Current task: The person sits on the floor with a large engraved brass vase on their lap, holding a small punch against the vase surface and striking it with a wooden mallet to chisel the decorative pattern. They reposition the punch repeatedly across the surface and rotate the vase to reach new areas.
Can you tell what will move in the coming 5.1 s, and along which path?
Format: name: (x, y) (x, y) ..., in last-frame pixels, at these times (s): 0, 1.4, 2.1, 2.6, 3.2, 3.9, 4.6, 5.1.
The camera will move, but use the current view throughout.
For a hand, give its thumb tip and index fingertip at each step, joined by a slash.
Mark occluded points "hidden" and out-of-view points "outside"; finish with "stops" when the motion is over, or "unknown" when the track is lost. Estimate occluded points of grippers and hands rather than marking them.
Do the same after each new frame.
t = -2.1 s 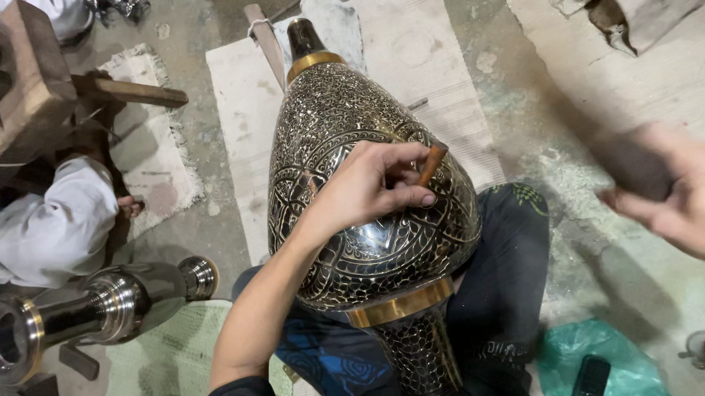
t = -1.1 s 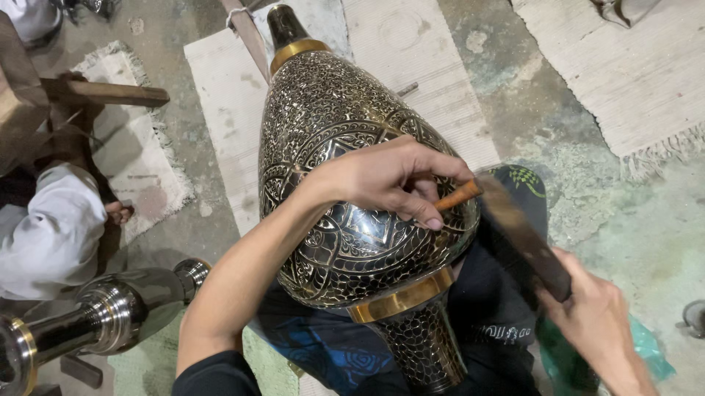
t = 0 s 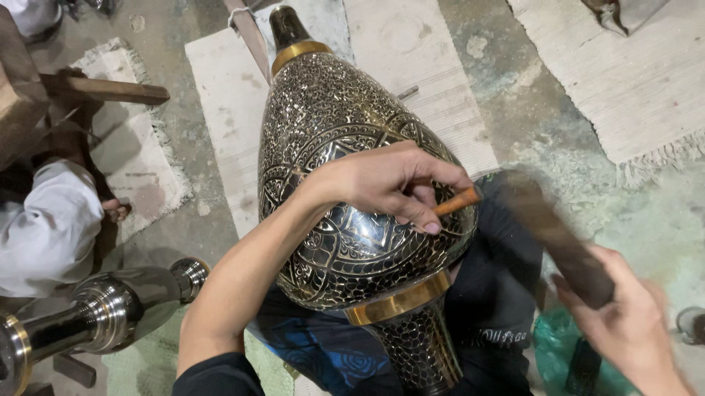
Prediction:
small orange-handled punch: (456, 202) (450, 185) (454, 187) (418, 172) stops
flat wooden mallet stick: (556, 239) (525, 243) (545, 218) (538, 213) (519, 184) (532, 146) (573, 123) (533, 148)
left hand: (438, 235)/(479, 200) (442, 217)/(472, 178) (445, 217)/(472, 188) (421, 198)/(415, 153) (422, 192)/(413, 147) (422, 189)/(411, 151) (419, 192)/(415, 148) (420, 191)/(420, 155)
right hand: (561, 288)/(584, 248) (546, 301)/(552, 247) (571, 279)/(570, 232) (549, 267)/(564, 219) (575, 223)/(554, 168) (613, 168)/(576, 122) (614, 170)/(599, 109) (614, 172)/(577, 124)

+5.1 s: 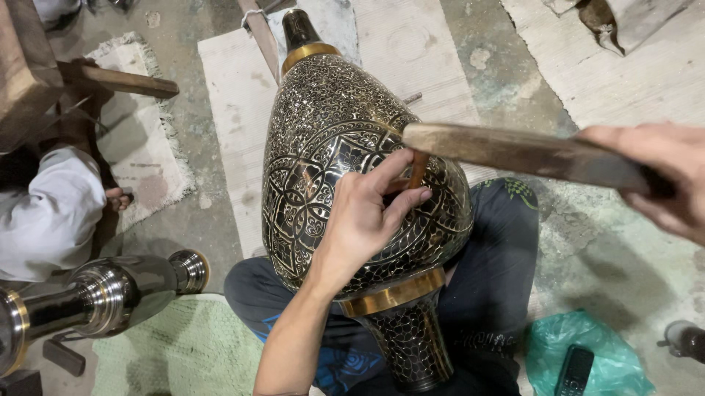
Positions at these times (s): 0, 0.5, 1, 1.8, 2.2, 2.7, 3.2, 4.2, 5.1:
small orange-handled punch: (419, 171) (408, 164) (408, 165) (427, 186) (430, 184) (431, 184) (431, 185) (419, 174) (410, 179)
flat wooden mallet stick: (531, 156) (525, 156) (554, 136) (524, 193) (577, 175) (581, 185) (578, 178) (538, 188) (552, 193)
left hand: (419, 191)/(422, 155) (416, 184)/(409, 145) (418, 186)/(407, 146) (429, 207)/(433, 160) (432, 206)/(436, 156) (429, 207)/(433, 161) (429, 207)/(435, 163) (423, 198)/(425, 155) (416, 203)/(419, 172)
right hand: (608, 183)/(573, 134) (605, 195)/(566, 148) (606, 156)/(594, 96) (584, 236)/(568, 192) (583, 232)/(593, 189) (602, 236)/(598, 190) (606, 232)/(617, 179) (590, 235)/(581, 188) (610, 232)/(587, 185)

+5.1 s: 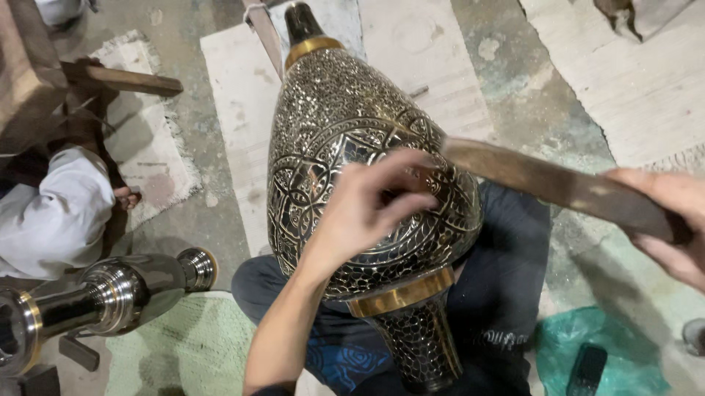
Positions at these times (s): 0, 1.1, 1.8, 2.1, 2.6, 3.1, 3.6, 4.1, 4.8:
small orange-handled punch: (416, 176) (238, 201) (230, 195) (242, 199) (255, 215) (229, 206) (221, 196) (402, 169) (418, 185)
flat wooden mallet stick: (564, 188) (487, 288) (487, 288) (487, 288) (487, 288) (487, 288) (483, 285) (572, 240) (515, 189)
left hand: (423, 200)/(426, 169) (260, 193)/(239, 184) (235, 177)/(232, 178) (243, 181)/(242, 176) (250, 187)/(247, 185) (229, 183)/(226, 182) (233, 183)/(224, 183) (407, 195)/(406, 150) (417, 218)/(421, 163)
right hand: (625, 228)/(600, 179) (439, 296)/(430, 282) (429, 322)/(404, 292) (432, 328)/(431, 291) (440, 333)/(448, 278) (423, 322)/(429, 274) (477, 289)/(490, 263) (555, 280)/(547, 249) (582, 215)/(565, 180)

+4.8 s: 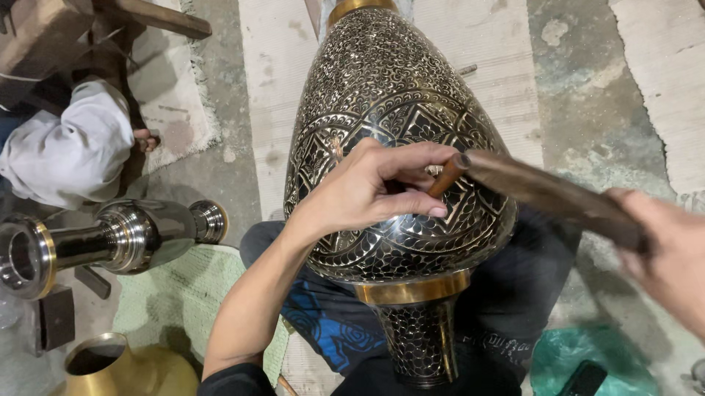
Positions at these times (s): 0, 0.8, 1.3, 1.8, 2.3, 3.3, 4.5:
small orange-handled punch: (447, 177) (455, 176) (460, 175) (464, 174) (465, 171) (450, 182) (450, 185)
flat wooden mallet stick: (551, 196) (642, 199) (677, 134) (630, 187) (613, 193) (580, 198) (597, 183)
left hand: (440, 213)/(456, 154) (446, 207)/(461, 148) (448, 202)/(467, 146) (453, 201)/(476, 146) (459, 201)/(480, 147) (452, 206)/(460, 156) (450, 214)/(457, 159)
right hand: (615, 234)/(606, 194) (618, 211)/(607, 202) (631, 223)/(610, 206) (630, 228)/(609, 207) (654, 240)/(641, 192) (645, 248)/(632, 196) (657, 231)/(652, 186)

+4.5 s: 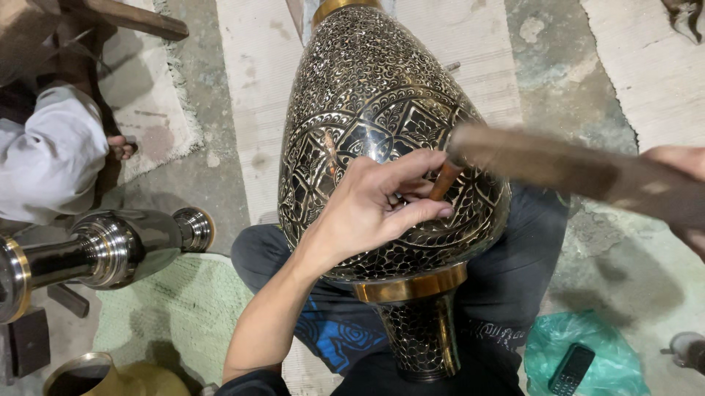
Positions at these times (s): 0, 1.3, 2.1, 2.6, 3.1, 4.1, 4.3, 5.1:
small orange-handled punch: (445, 180) (448, 179) (431, 170) (428, 187) (429, 187) (435, 187) (435, 187) (423, 181)
flat wooden mallet stick: (578, 173) (576, 181) (572, 166) (551, 176) (559, 169) (574, 162) (579, 159) (665, 84)
left hand: (447, 209)/(450, 155) (449, 201)/(459, 150) (439, 196)/(440, 151) (440, 216)/(436, 165) (441, 216)/(435, 165) (446, 216)/(439, 175) (442, 214)/(437, 172) (435, 209)/(428, 174)
right hand: (633, 216)/(627, 174) (650, 224)/(631, 175) (634, 207)/(621, 152) (622, 208)/(605, 159) (619, 201)/(620, 153) (619, 213)/(606, 169) (628, 205)/(631, 158) (638, 197)/(614, 147)

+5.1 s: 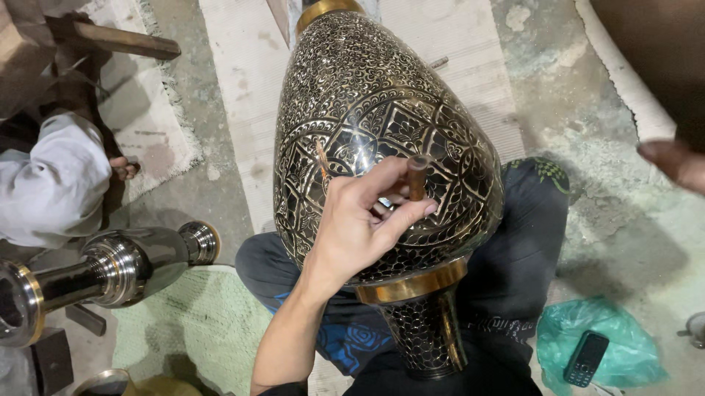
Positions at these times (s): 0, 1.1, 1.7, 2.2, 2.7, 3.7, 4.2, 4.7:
small orange-handled punch: (416, 179) (458, 201) (457, 205) (459, 205) (460, 205) (465, 196) (368, 139) (369, 156)
flat wooden mallet stick: (659, 61) (630, 244) (559, 250) (562, 262) (638, 243) (652, 289) (671, 296) hidden
left hand: (430, 206)/(421, 172) (432, 230)/(474, 183) (432, 232)/(478, 188) (432, 234)/(479, 197) (434, 236)/(484, 201) (445, 226)/(490, 183) (386, 171)/(381, 135) (399, 174)/(377, 145)
right hand: (641, 178)/(612, 128) (580, 292)/(607, 238) (577, 295)/(597, 249) (578, 297)/(594, 262) (578, 301)/(596, 252) (599, 265)/(603, 259) (584, 274)/(605, 212) (595, 244)/(605, 180)

